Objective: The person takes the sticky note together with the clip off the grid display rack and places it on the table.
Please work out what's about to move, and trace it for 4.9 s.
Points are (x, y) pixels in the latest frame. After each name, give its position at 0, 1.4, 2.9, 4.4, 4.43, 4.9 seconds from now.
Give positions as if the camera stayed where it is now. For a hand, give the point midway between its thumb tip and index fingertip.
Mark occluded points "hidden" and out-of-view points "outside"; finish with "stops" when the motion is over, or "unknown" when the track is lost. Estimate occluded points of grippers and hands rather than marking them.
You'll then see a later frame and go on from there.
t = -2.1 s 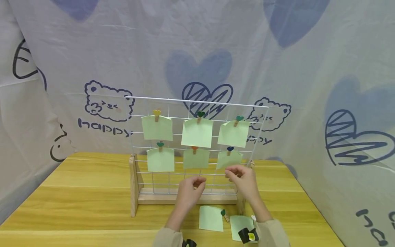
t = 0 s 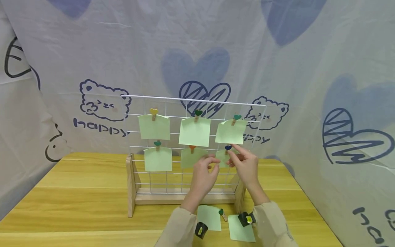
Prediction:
light green sticky note: (225, 159) (225, 160) (227, 164) (213, 177) (213, 177) (207, 180)
wooden clip with blue heart: (228, 150) (228, 151) (232, 156) (221, 169) (221, 169) (217, 173)
left hand: (217, 161) (219, 160) (218, 163) (203, 173) (203, 173) (198, 176)
right hand: (227, 146) (225, 148) (230, 154) (220, 167) (220, 167) (215, 171)

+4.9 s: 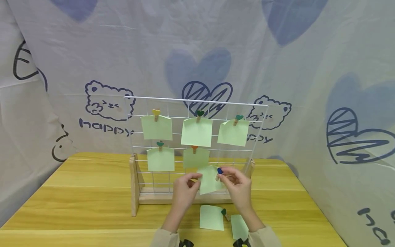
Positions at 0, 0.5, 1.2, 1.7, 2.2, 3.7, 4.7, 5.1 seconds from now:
light green sticky note: (209, 180) (203, 185) (193, 189) (189, 193) (186, 198) (182, 213) (183, 216) (183, 217)
wooden clip with blue heart: (219, 173) (215, 178) (208, 186) (204, 191) (201, 197) (197, 211) (196, 215) (196, 215)
left hand: (200, 176) (194, 179) (185, 183) (180, 187) (178, 192) (176, 205) (174, 206) (175, 202)
right hand: (217, 171) (213, 176) (206, 182) (202, 187) (199, 191) (197, 205) (196, 208) (197, 203)

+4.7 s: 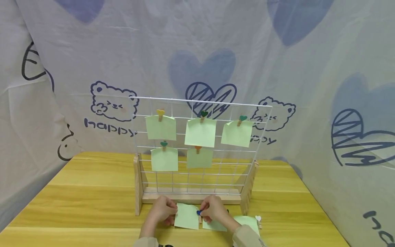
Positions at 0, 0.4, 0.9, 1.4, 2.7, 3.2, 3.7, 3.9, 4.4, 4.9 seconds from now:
left hand: (177, 206) (178, 202) (182, 195) (186, 186) (189, 170) (186, 164) (187, 161) (188, 160) stops
right hand: (199, 208) (200, 204) (201, 194) (204, 185) (201, 162) (200, 155) (200, 151) (199, 150) (197, 148) (196, 147)

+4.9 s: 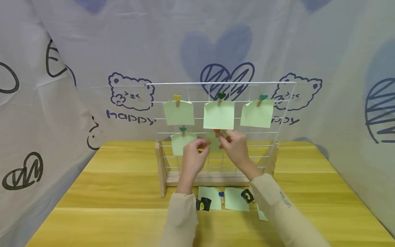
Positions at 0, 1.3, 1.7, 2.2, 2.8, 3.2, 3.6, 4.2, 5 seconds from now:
light green sticky note: (214, 143) (217, 143) (216, 143) (217, 146) (213, 153) (210, 158) (204, 163) (196, 170) (189, 179)
wooden clip with orange heart: (217, 132) (217, 132) (218, 133) (219, 133) (220, 138) (218, 143) (215, 149) (209, 156) (204, 167)
left hand: (208, 144) (208, 142) (208, 142) (207, 145) (203, 152) (198, 156) (193, 160) (186, 167) (180, 176)
right hand: (214, 132) (215, 131) (215, 131) (217, 132) (219, 137) (217, 142) (214, 147) (209, 154) (203, 163)

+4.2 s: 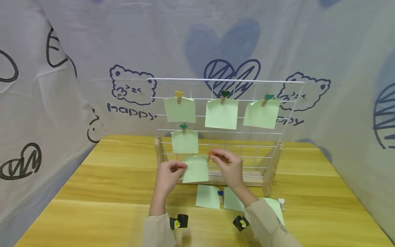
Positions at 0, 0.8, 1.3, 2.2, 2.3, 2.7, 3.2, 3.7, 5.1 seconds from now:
light green sticky note: (196, 169) (188, 178) (185, 183) (182, 188) (181, 189) (181, 191) (181, 192) stops
wooden clip with orange heart: (210, 155) (204, 166) (201, 172) (197, 185) (196, 185) (195, 189) (195, 191) (194, 192) (194, 194)
left hand: (186, 165) (179, 173) (177, 178) (174, 183) (173, 183) (173, 186) (173, 188) (171, 187) (176, 173)
right hand: (209, 153) (203, 162) (200, 168) (195, 179) (195, 180) (194, 183) (192, 185) (192, 187) (194, 174)

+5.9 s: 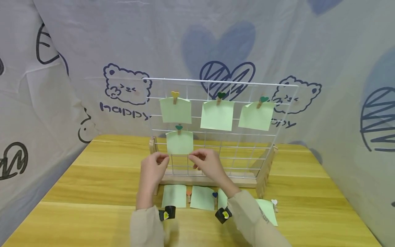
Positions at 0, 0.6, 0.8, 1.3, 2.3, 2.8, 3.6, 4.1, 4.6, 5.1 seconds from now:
left hand: (168, 156) (167, 147) (167, 146) (168, 146) (169, 147) (169, 146) (171, 144) (171, 145) (171, 146) (169, 147)
right hand: (188, 155) (185, 140) (184, 136) (182, 130) (177, 128) stops

